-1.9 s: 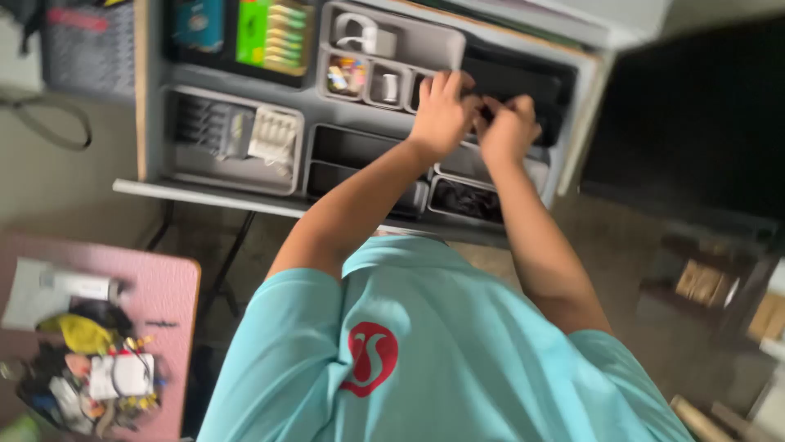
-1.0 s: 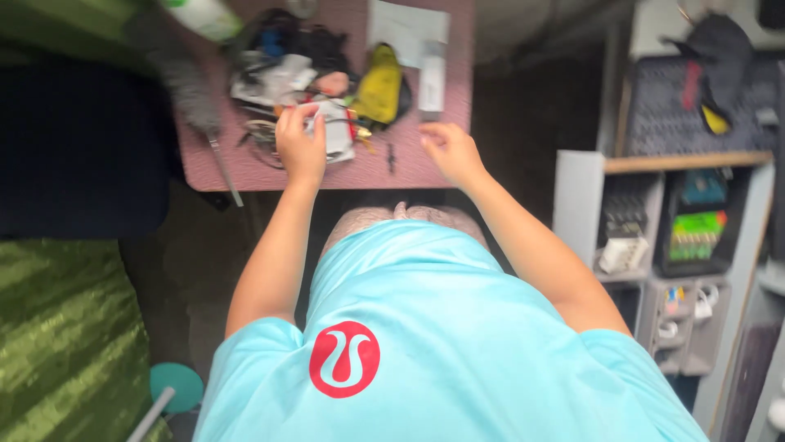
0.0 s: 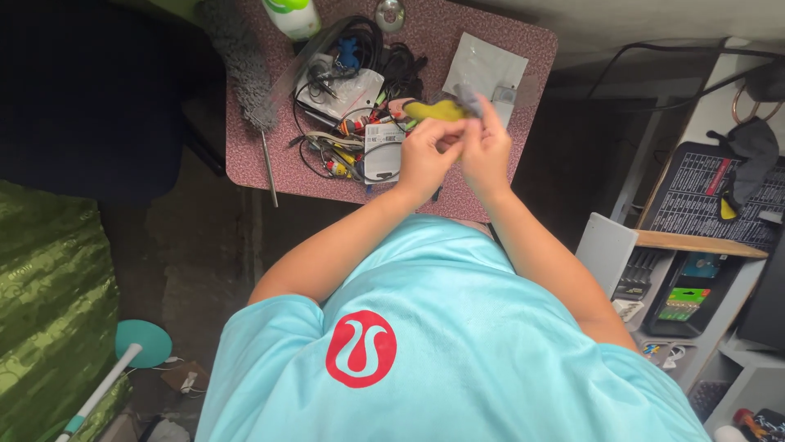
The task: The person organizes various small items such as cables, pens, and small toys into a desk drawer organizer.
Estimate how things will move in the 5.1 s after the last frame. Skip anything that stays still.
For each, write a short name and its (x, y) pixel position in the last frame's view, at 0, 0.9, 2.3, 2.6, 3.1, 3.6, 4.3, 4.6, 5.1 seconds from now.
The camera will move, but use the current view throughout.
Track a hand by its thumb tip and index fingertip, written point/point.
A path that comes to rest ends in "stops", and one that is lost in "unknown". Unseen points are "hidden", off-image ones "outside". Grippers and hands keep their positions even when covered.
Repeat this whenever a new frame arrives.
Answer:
yellow and grey cleaning cloth: (442, 109) (450, 147) (499, 119) (499, 119) (499, 119) (499, 119) (441, 147) (437, 170) (450, 147)
small black adapter: (405, 111) (471, 162) (677, 356) (692, 416) (687, 427) hidden hidden hidden hidden
short black cable: (380, 147) (380, 147) (380, 147) (380, 147) (380, 147) (380, 147) (380, 147) (365, 96) (386, 74)
left hand: (464, 143)/(464, 123) (475, 174)/(485, 137) (675, 346)/(677, 344) (689, 411)/(704, 411) (690, 423)/(714, 430) (543, 205)/(547, 193) (410, 145)/(405, 130) (353, 110)/(350, 95) (383, 93)/(388, 75)
right hand: (469, 120)/(470, 99) (477, 159)/(467, 151) (676, 362)/(686, 369) (684, 414)/(689, 416) (693, 430)/(702, 435) (621, 277)/(633, 263) (444, 161)/(449, 141) (407, 118)/(406, 100) (464, 120)/(466, 128)

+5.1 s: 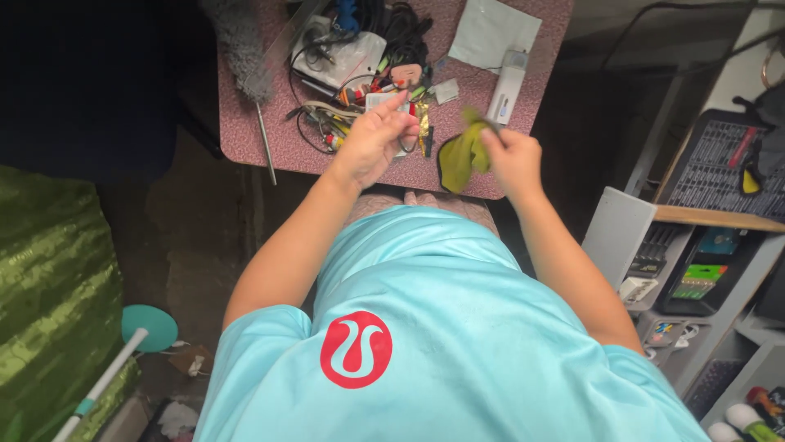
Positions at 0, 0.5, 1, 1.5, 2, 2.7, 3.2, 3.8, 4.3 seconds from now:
yellow and grey cleaning cloth: (464, 153) (488, 101) (488, 124) (469, 194) (513, 131) (560, 115) (460, 162) (496, 89) (496, 89)
short black cable: (408, 104) (443, 93) (486, 79) (409, 75) (540, 115) (457, 145) (432, 103) (561, 160) (613, 290)
left hand: (401, 117)/(406, 95) (491, 167)/(500, 148) (512, 98)/(517, 83) outside (502, 139)/(498, 165) (463, 155)/(455, 150) (442, 96)/(433, 108) (636, 157)/(639, 172) (691, 321)/(691, 320)
right hand: (484, 136)/(485, 143) (520, 111)/(533, 92) (512, 99)/(502, 110) (497, 178)/(481, 178) (563, 146)/(545, 119) (586, 118)/(568, 116) (488, 158)/(485, 135) (588, 220)/(618, 200) (651, 340)/(697, 343)

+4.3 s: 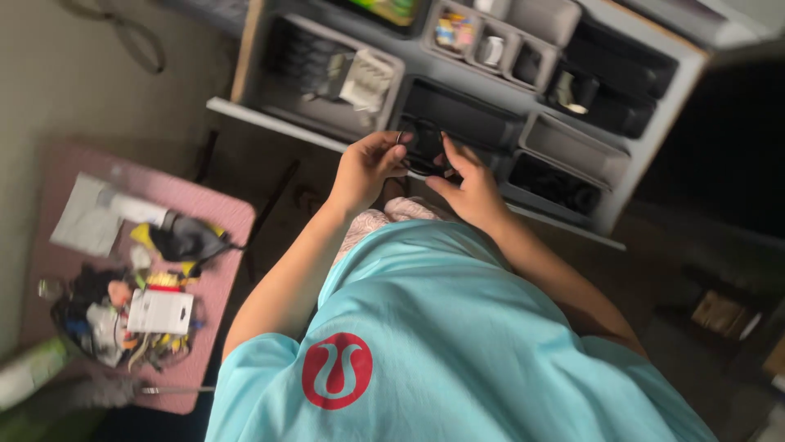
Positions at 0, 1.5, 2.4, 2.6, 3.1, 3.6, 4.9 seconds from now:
yellow and grey cleaning cloth: (182, 239) (182, 239) (105, 327) (42, 330) (104, 323) (119, 313) (112, 313)
bundled black USB cable: hidden hidden (63, 348) (73, 349) (102, 350) (91, 364) (99, 335)
left hand: (403, 149)/(409, 140) (182, 317)/(174, 316) (26, 342)/(25, 349) (92, 328)/(72, 327) (103, 344)/(48, 363) (116, 382)/(52, 391) (107, 338)/(52, 342)
right hand: (433, 178)/(442, 132) (271, 258)/(269, 251) (72, 320)/(45, 327) (13, 355)/outside (87, 331)/(79, 342) (91, 322)/(95, 328) (70, 318)/(90, 324)

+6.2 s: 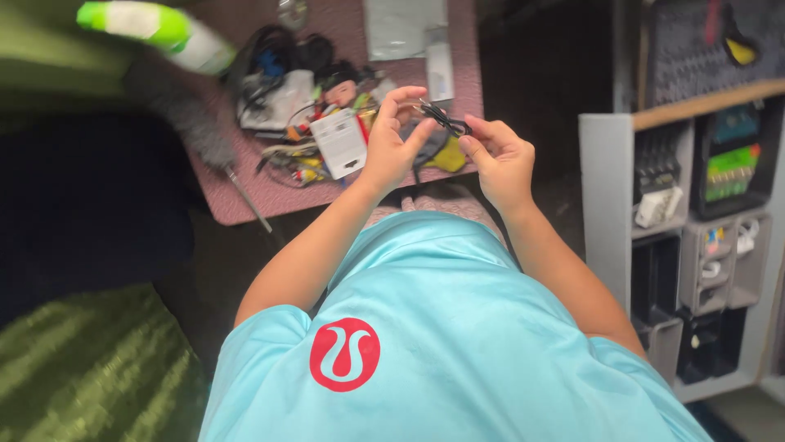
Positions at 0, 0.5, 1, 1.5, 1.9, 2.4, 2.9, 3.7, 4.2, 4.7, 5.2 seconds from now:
yellow and grey cleaning cloth: (439, 150) (439, 150) (439, 150) (439, 150) (435, 111) (458, 96) (460, 104) (430, 107) (450, 27) (460, 13) outside
bundled black USB cable: (442, 118) (658, 215) (691, 246) hidden hidden hidden hidden hidden hidden hidden hidden
long dark cable: hidden hidden hidden hidden (299, 109) (315, 41) (428, 34) (438, 67) (419, 104) (416, 15) (335, 77)
left hand: (434, 123)/(427, 98) (659, 199)/(679, 190) (683, 237)/(711, 235) (373, 106)/(369, 91) (288, 106)/(273, 103) (316, 46)/(310, 40) (413, 41)/(413, 2) (421, 107)/(424, 93) (247, 135)/(242, 129) (70, 181)/(93, 191) (336, 101)/(345, 72)
right hand: (463, 141)/(468, 118) (659, 237)/(665, 231) (691, 261)/(698, 257) (500, 145)/(500, 127) (452, 117)/(461, 104) (482, 85)/(492, 84) (476, 107)/(485, 84) (450, 82)/(442, 77) outside outside outside

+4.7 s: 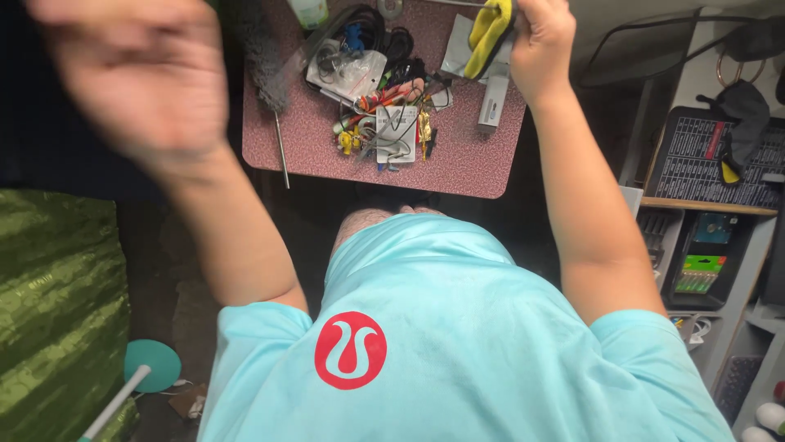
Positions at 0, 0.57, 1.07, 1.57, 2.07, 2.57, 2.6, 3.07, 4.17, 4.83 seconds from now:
yellow and grey cleaning cloth: (489, 34) (507, 11) (500, 17) (491, 24) (430, 18) outside outside (452, 65) (447, 41) (454, 106)
long dark cable: (456, 5) (366, 39) outside (436, 33) (385, 23) outside outside (373, 14) (431, 14) (400, 16)
left hand: (78, 2)/(97, 18) (362, 51)/(378, 30) (384, 22)/(403, 30) (386, 39)/(388, 56) (366, 32)/(375, 56) (463, 24)/(431, 35) (464, 20)/(431, 34) outside (431, 34)/(422, 36) (415, 39)/(425, 22)
right hand: (527, 10)/(514, 4) outside unknown

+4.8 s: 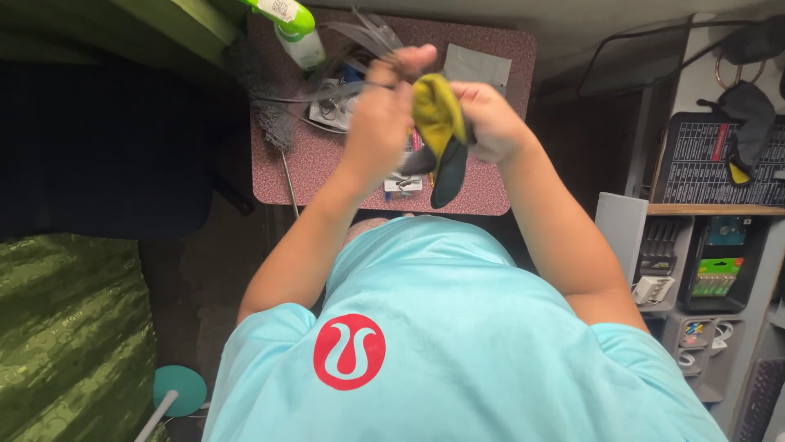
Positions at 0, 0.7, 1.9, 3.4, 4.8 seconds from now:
yellow and grey cleaning cloth: (440, 129) (479, 142) stops
long dark cable: (378, 49) (428, 81) (420, 69) (491, 83) (712, 314)
left hand: (393, 73)/(401, 55) (436, 82)/(447, 94) (406, 5)/(427, 28) (488, 62)/(473, 72) (726, 312)/(732, 306)
right hand: (445, 96)/(425, 94) (450, 116)/(471, 60) (453, 87)/(441, 75) (517, 72)/(504, 71) (694, 314)/(711, 311)

